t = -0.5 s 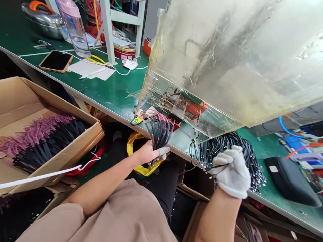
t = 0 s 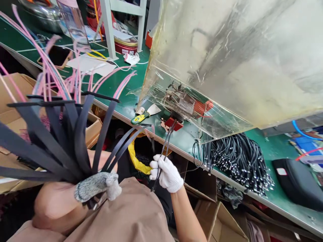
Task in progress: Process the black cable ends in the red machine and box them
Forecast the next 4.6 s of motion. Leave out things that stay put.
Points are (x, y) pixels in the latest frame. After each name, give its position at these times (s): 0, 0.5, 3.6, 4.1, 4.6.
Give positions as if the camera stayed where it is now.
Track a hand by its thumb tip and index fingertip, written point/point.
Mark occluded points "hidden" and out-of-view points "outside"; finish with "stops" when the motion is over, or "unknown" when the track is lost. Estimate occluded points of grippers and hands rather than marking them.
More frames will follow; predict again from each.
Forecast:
bunch of black cables with pink wire ends: (143, 130) (114, 129) hidden hidden hidden
small bunch of black cables: (164, 153) (166, 141) (166, 133) (166, 133) (169, 128)
right hand: (161, 159)/(157, 157) (169, 122)/(169, 125) (234, 149)/(233, 146) (211, 133)/(214, 135) (249, 127)/(247, 131)

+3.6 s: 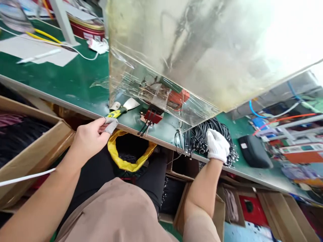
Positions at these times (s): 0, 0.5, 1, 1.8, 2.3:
small bunch of black cables: (145, 128) (145, 128) (149, 122) (127, 123) (88, 125)
pair of black cables: hidden hidden (211, 129) (147, 150) (150, 133)
left hand: (111, 127)/(112, 123) (129, 127)/(131, 126) (151, 128)/(150, 129) unknown
right hand: (209, 133)/(208, 131) (190, 123)/(193, 124) (218, 113)/(217, 116) (145, 151)/(141, 149) (150, 116)/(149, 115)

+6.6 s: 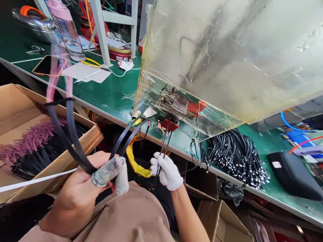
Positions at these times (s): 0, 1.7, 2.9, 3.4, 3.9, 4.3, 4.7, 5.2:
small bunch of black cables: (76, 145) (136, 167) (119, 148) (136, 130) (159, 126) (156, 129) (139, 131) (83, 137)
pair of black cables: (162, 155) (164, 133) (164, 133) (164, 133) (167, 130) (166, 130) hidden hidden
pair of black cables: hidden hidden hidden hidden (233, 153) (226, 174) (179, 144) (167, 145)
left hand: (120, 164)/(114, 193) (143, 179)/(133, 195) (134, 165)/(139, 160) (160, 145)/(155, 142) (174, 139)/(168, 142) (169, 141)/(163, 152) unknown
right hand: (159, 157)/(157, 155) (152, 147)/(146, 150) (187, 153)/(186, 150) (212, 137)/(210, 137) (241, 137)/(242, 139) (231, 154)/(235, 147) (171, 158)/(167, 156) (166, 140)/(162, 139)

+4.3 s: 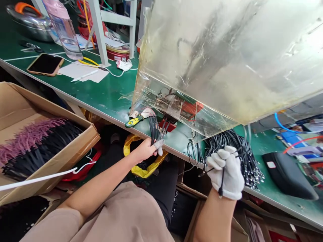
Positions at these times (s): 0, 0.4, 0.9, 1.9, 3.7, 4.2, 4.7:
small bunch of black cables: (154, 129) (136, 131) (78, 136) (82, 138) (138, 166) (143, 167) (115, 165)
pair of black cables: (222, 173) (177, 144) (165, 145) (166, 140) (165, 132) stops
right hand: (227, 154)/(231, 148) (168, 158)/(164, 156) (163, 140)/(160, 140) (167, 124)/(165, 121) (152, 150)/(149, 153) (164, 148)/(162, 153) (167, 147)/(166, 147)

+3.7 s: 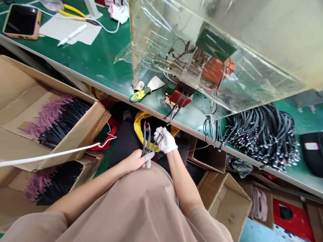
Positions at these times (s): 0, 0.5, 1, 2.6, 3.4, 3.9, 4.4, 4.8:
small bunch of black cables: (148, 143) (153, 144) (123, 143) (175, 103) (136, 105) (45, 110) (48, 115) (64, 118)
pair of black cables: hidden hidden hidden hidden (170, 133) (174, 120) (174, 116) (173, 116)
left hand: (155, 155)/(148, 168) (159, 158)/(149, 170) (134, 167)/(126, 183) (188, 119)/(178, 124) unknown
right hand: (162, 127)/(159, 130) (174, 125)/(172, 130) (178, 124)/(177, 124) unknown

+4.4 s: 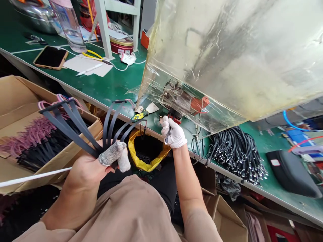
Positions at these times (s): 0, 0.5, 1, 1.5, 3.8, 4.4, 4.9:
small bunch of black cables: (91, 131) (92, 134) (140, 166) (123, 157) hidden (163, 118) (149, 125)
pair of black cables: (168, 134) (167, 135) (164, 129) (164, 129) (164, 129) (168, 124) (167, 128)
pair of black cables: hidden hidden hidden hidden hidden (229, 153) (221, 148)
left hand: (125, 144)/(126, 156) (126, 155)/(121, 171) (148, 179)/(138, 198) (133, 182)/(126, 200) unknown
right hand: (167, 119)/(166, 116) (168, 120)/(164, 121) (156, 143)/(151, 144) unknown

